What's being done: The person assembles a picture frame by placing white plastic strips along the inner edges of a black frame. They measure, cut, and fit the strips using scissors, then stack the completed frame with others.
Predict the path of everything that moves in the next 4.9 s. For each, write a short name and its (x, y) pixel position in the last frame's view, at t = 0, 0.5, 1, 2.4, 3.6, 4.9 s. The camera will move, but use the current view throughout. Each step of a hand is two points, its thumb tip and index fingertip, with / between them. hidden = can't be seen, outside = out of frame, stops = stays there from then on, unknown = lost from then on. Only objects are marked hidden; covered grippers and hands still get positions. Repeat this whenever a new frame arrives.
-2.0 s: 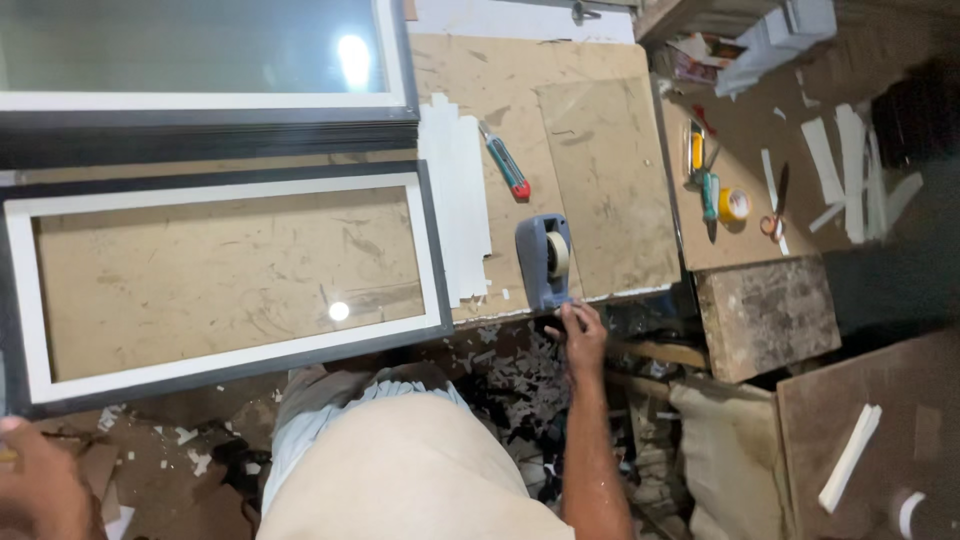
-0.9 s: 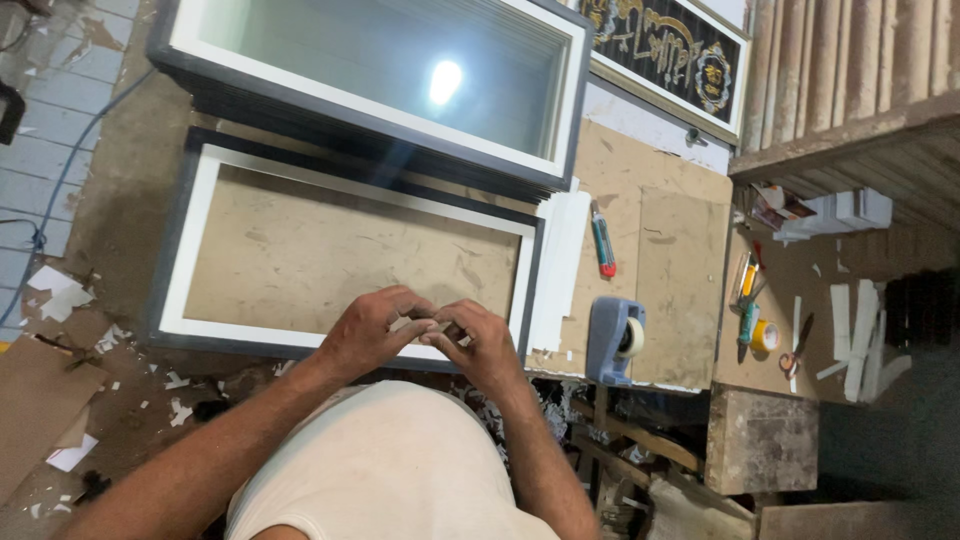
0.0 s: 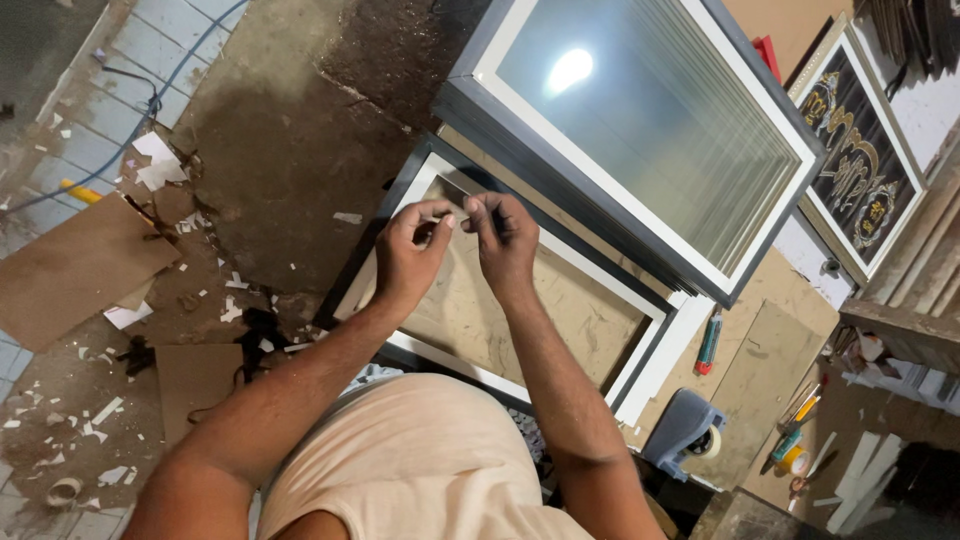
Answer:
black picture frame with white inner border: (495, 285) (495, 285) (495, 285) (494, 286) (686, 106) (711, 236)
small piece of clear tape: (459, 213) (451, 170) (445, 162) hidden hidden hidden
left hand: (453, 223)/(447, 209) (462, 234)/(438, 183) (455, 234)/(432, 188) (340, 240)/(318, 208) outside unknown
right hand: (471, 203)/(473, 205) (448, 159)/(452, 156) (442, 154)/(464, 139) (591, 388)/(611, 386) (753, 256)/(765, 249) (697, 486)/(679, 476)

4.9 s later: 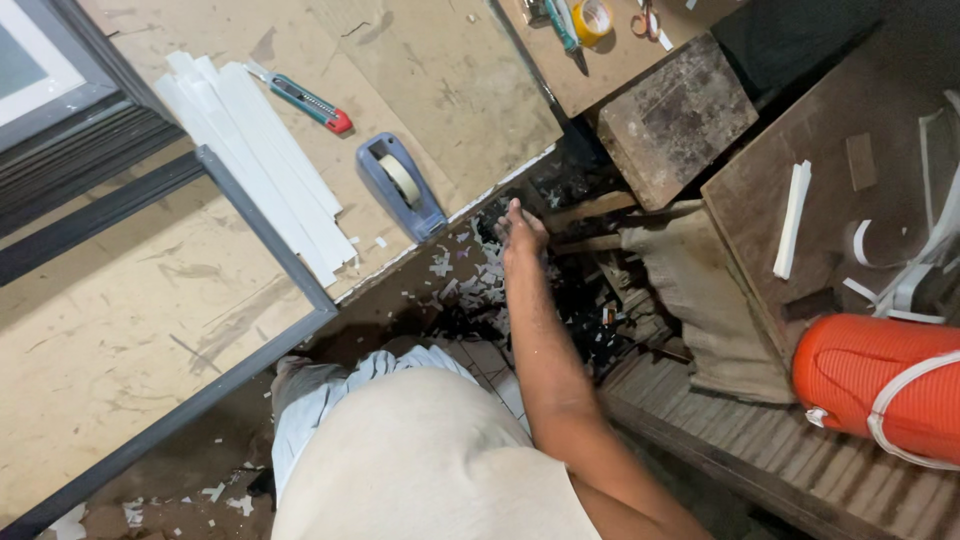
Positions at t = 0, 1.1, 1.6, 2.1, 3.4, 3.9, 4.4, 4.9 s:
clear glass pane: hidden hidden (115, 385) outside (35, 382) (180, 281) hidden hidden
right hand: (515, 183)/(512, 191) (581, 199)/(577, 196) (754, 261)/(768, 208) (298, 280)/(291, 250) (320, 298)/(331, 278) (405, 300)/(416, 290) (663, 363)/(670, 359) (768, 422)/(767, 421)

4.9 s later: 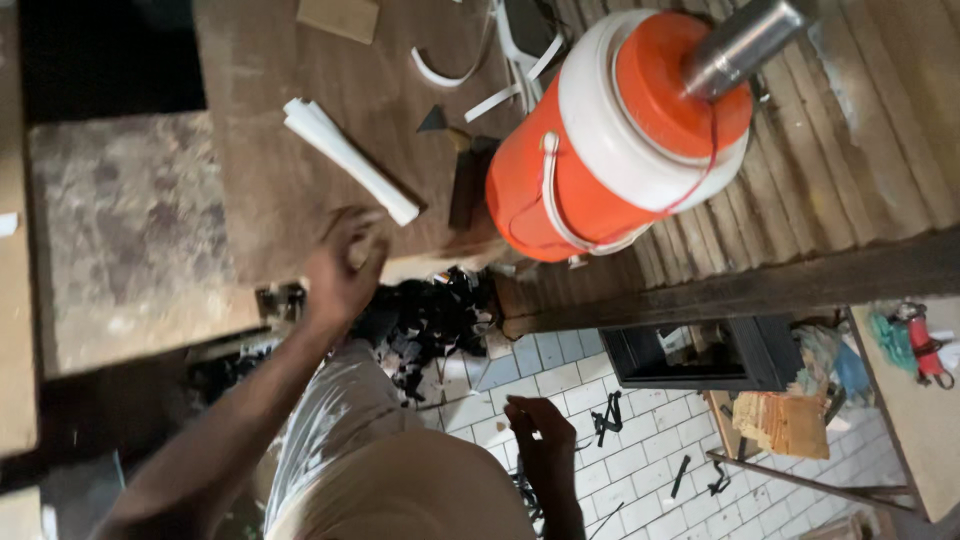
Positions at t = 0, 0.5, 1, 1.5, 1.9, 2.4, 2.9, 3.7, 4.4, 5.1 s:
bunch of long white plastic strips: hidden hidden hidden (455, 5) (417, 90) (404, 164) (397, 175) (400, 180) (403, 192) (411, 198)
left hand: (380, 238)/(375, 214) (530, 48)/(504, 45) (536, 66)/(503, 41) (453, 80)/(443, 90) (426, 203)/(426, 211) (386, 278)/(396, 281) (380, 282)/(385, 287) (391, 292)/(388, 285) (401, 304)/(399, 296) (406, 303)/(410, 300)
right hand: (509, 408)/(512, 398) (541, 353)/(546, 352) (530, 364)/(535, 364) (540, 317)/(546, 313) (443, 226)/(443, 224) (436, 275)/(434, 269) (439, 244)/(452, 230) (412, 299)/(412, 297) (430, 295)/(429, 288) (432, 298)/(424, 296)

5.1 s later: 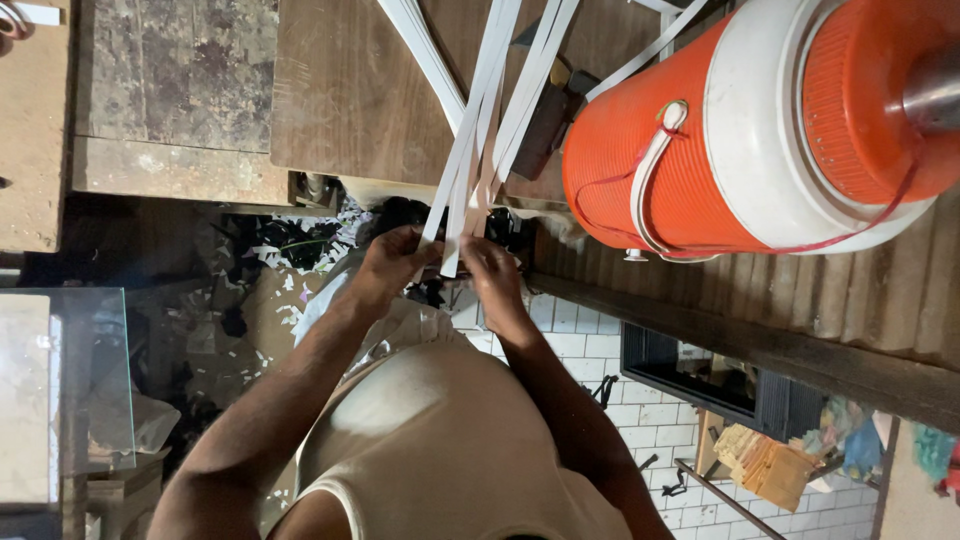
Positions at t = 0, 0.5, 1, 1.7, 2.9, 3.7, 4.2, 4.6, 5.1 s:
bunch of long white plastic strips: (477, 127) (475, 112) (426, 102) outside outside outside outside outside outside
left hand: (435, 244)/(441, 241) (434, 239)/(440, 231) (321, 301)/(319, 288) outside outside outside outside outside outside
right hand: (464, 247)/(457, 240) (436, 265)/(445, 221) (347, 273)/(308, 255) outside outside outside outside outside outside

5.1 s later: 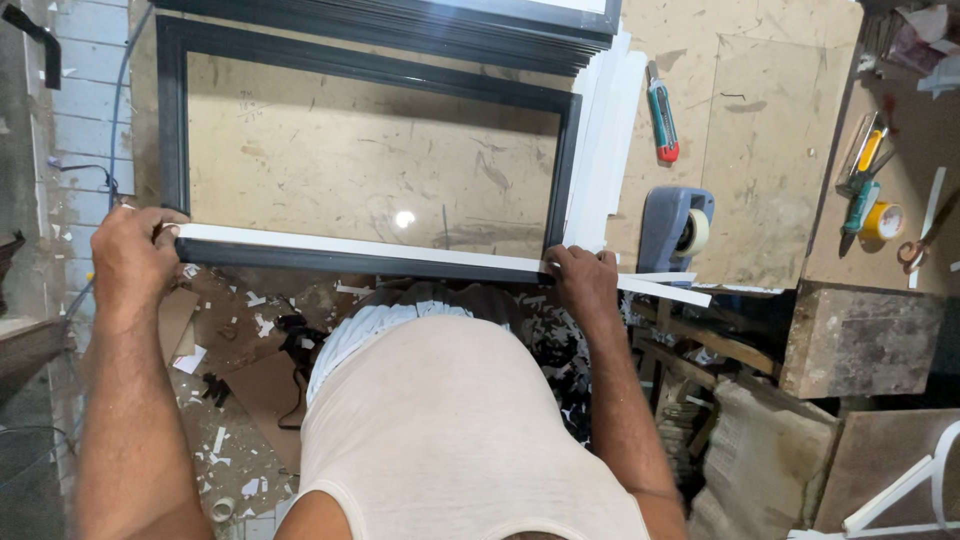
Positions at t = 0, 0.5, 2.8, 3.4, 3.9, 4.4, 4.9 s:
bunch of long white plastic strips: (405, 253) (414, 255) (437, 265) (412, 261) (422, 272) (468, 233) (443, 221)
left hand: (172, 229)/(181, 218) (190, 235)/(193, 218) (278, 243)/(245, 217) (297, 286)/(269, 228) (660, 378)/(718, 255) (676, 341)/(691, 346) (622, 330)/(601, 343)
right hand: (551, 266)/(551, 260) (562, 269)/(560, 262) (687, 295)/(691, 292) (718, 301)/(725, 297) (892, 334)/(929, 347) (834, 316)/(864, 312) (623, 267)/(627, 271)

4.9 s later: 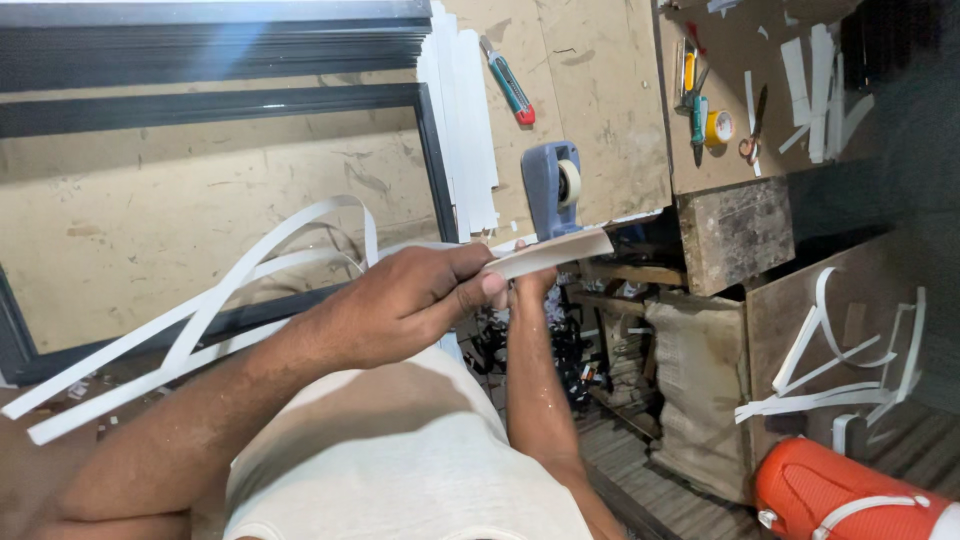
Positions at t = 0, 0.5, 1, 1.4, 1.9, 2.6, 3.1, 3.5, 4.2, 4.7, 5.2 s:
bunch of long white plastic strips: (322, 240) (393, 252) (451, 299) (681, 376) (738, 423) (707, 428) (700, 388) (591, 398) (400, 251) (293, 203) (315, 213)
left hand: (496, 282)/(492, 302) (510, 347)/(512, 360) (535, 366)/(538, 362) (700, 457)/(704, 445) (747, 490)/(758, 476) (642, 430)/(636, 413) (530, 424)/(518, 389) (547, 434)/(503, 417) (408, 321)/(434, 271) (295, 252)/(308, 227) (308, 269)/(338, 263)
right hand: (518, 233)/(524, 235) (521, 229)/(532, 239) (586, 265)/(577, 273) (742, 447)/(755, 438) (783, 474)/(768, 450) outside outside (771, 334)/(805, 309) (449, 312)/(422, 302) (365, 267)/(359, 275) (350, 273)/(344, 257)

